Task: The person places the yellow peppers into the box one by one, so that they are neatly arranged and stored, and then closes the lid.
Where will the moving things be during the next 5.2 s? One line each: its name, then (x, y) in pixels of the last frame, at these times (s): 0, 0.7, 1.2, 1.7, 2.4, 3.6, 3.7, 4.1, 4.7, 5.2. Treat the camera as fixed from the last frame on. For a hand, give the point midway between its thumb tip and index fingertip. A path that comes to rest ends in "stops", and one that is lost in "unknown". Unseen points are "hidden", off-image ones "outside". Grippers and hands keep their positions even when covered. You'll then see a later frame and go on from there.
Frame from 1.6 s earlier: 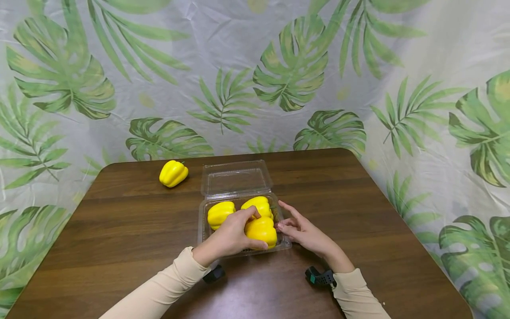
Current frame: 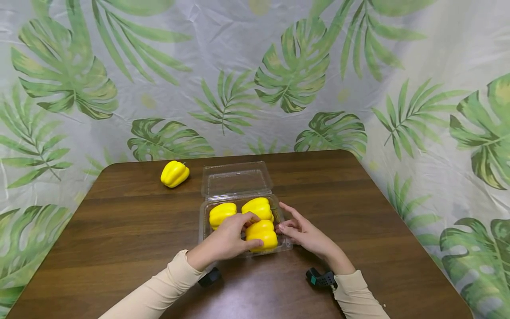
yellow bell pepper: (175, 174) (175, 174) (175, 174) (174, 173) (175, 173) (176, 173) (176, 173) (177, 173) (188, 168) (196, 170)
left hand: (265, 232) (237, 212) (198, 181) (179, 169) (174, 170) (176, 171) (176, 171) (177, 170) (188, 167) (196, 169)

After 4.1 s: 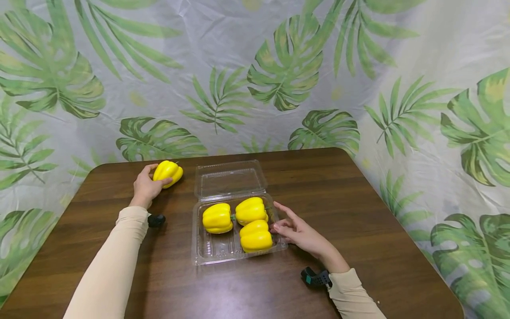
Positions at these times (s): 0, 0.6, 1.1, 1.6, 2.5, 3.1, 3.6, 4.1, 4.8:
yellow bell pepper: (168, 174) (179, 169) (188, 170) (201, 181) (219, 215) (221, 232) (221, 238) stops
left hand: (169, 171) (180, 168) (188, 169) (201, 181) (220, 215) (221, 231) (222, 238) (222, 239) (219, 244)

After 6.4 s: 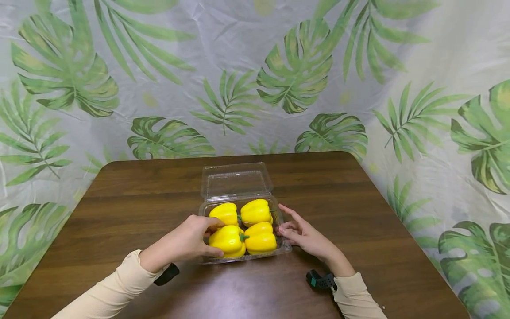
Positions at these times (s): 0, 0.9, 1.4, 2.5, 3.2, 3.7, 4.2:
clear plastic clamshell box: (241, 211) (241, 211) (241, 211) (240, 210) (241, 205) (241, 199) (241, 198)
left hand: (228, 240) (201, 194) (204, 196) (208, 197) (210, 190) (210, 185) (208, 180)
right hand: (284, 217) (287, 196) (282, 190) (278, 191) (278, 183) (279, 176) (281, 172)

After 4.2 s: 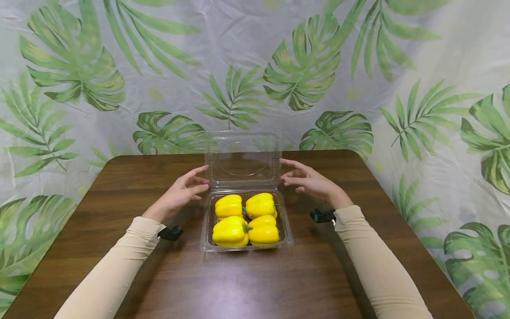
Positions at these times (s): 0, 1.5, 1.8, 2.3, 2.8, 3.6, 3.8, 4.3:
clear plastic clamshell box: (245, 195) (245, 216) (245, 217) (248, 211) (250, 208) stops
left hand: (213, 176) (207, 210) (209, 218) (213, 222) (218, 218) stops
right hand: (286, 170) (295, 212) (295, 217) (293, 216) (293, 209) stops

